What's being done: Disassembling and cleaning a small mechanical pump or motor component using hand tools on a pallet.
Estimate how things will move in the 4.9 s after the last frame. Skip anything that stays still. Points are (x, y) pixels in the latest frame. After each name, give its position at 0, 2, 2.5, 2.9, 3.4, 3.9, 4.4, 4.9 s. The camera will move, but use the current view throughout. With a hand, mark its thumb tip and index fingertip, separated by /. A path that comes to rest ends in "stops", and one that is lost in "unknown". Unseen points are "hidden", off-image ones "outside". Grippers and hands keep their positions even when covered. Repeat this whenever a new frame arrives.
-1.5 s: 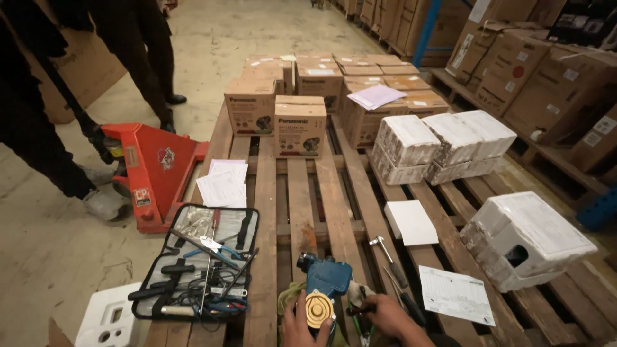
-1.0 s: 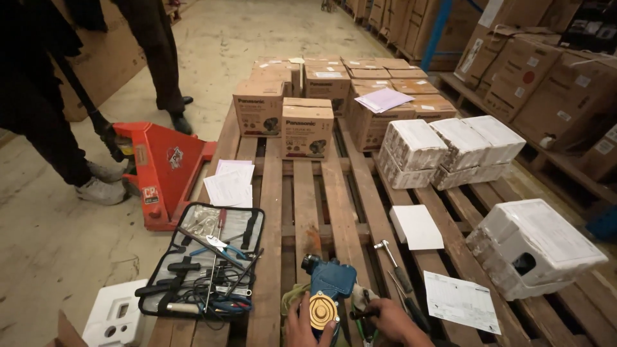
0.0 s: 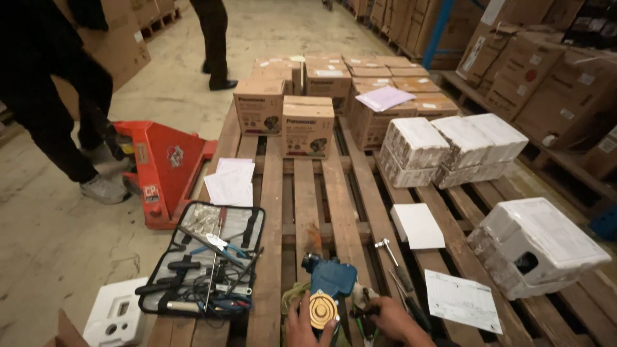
black T-handle socket wrench: (365, 311) hidden hidden hidden hidden hidden (512, 312) (481, 308)

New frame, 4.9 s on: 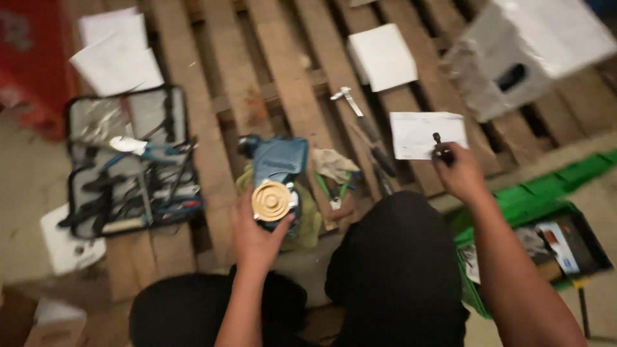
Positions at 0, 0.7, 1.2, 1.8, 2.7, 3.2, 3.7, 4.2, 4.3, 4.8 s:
blue water pump with brass cover: (275, 183) (273, 184) (264, 186) (265, 186) (270, 185) (269, 185) (270, 184) (266, 185) (267, 185) (274, 167)
black T-handle socket wrench: (443, 151) (321, 157) (280, 157) (261, 153) (282, 162) (291, 180) (299, 174) (301, 171) (297, 185) (248, 206)
left hand: (294, 220)/(252, 189) (287, 218)/(249, 185) (291, 217)/(247, 183) (291, 216)/(249, 184) (293, 218)/(251, 185) (291, 215)/(250, 185) (291, 217)/(249, 186) (290, 218)/(247, 189) (289, 218)/(249, 187) (284, 211)/(257, 186)
right hand: (435, 164)/(437, 151) (304, 185)/(329, 180) (272, 177)/(274, 166) (254, 183)/(259, 175) (265, 180)/(278, 176) (268, 218)/(285, 205) (272, 207)/(285, 192) (282, 199)/(288, 190) (269, 184)/(285, 192) (218, 227)/(219, 221)

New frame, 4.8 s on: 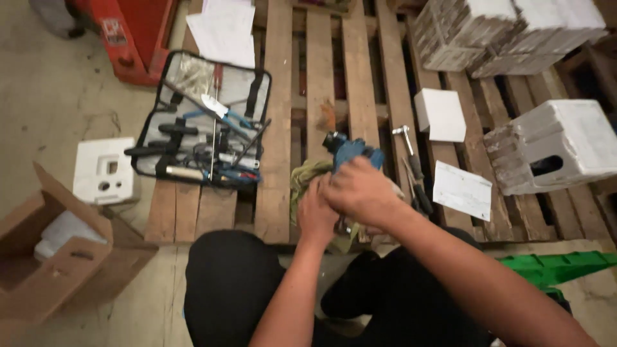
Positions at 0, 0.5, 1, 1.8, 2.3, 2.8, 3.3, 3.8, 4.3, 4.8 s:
blue water pump with brass cover: (351, 162) (356, 167) (352, 177) (349, 176) (348, 176) (347, 174) (341, 184) (345, 182) stops
black T-handle socket wrench: (359, 178) (335, 205) (403, 168) (376, 169) (358, 179) (374, 161) (355, 145) (349, 161) (393, 144) (461, 207)
left hand: (346, 203)/(329, 174) (351, 207)/(328, 184) (360, 214)/(330, 180) (359, 216)/(332, 180) (360, 216)/(332, 180) (355, 214)/(325, 177) (352, 222)/(320, 178) (353, 223)/(322, 181) (354, 221)/(321, 181) (356, 217)/(318, 169)
right hand: (326, 188)/(326, 184) (321, 187)/(331, 190) (386, 177)/(397, 171) (357, 183)/(359, 179) (356, 167)/(356, 168) (362, 169)/(369, 166) (334, 174)/(340, 167) (324, 179)/(332, 183) (378, 153)/(388, 142) (457, 215)/(458, 209)

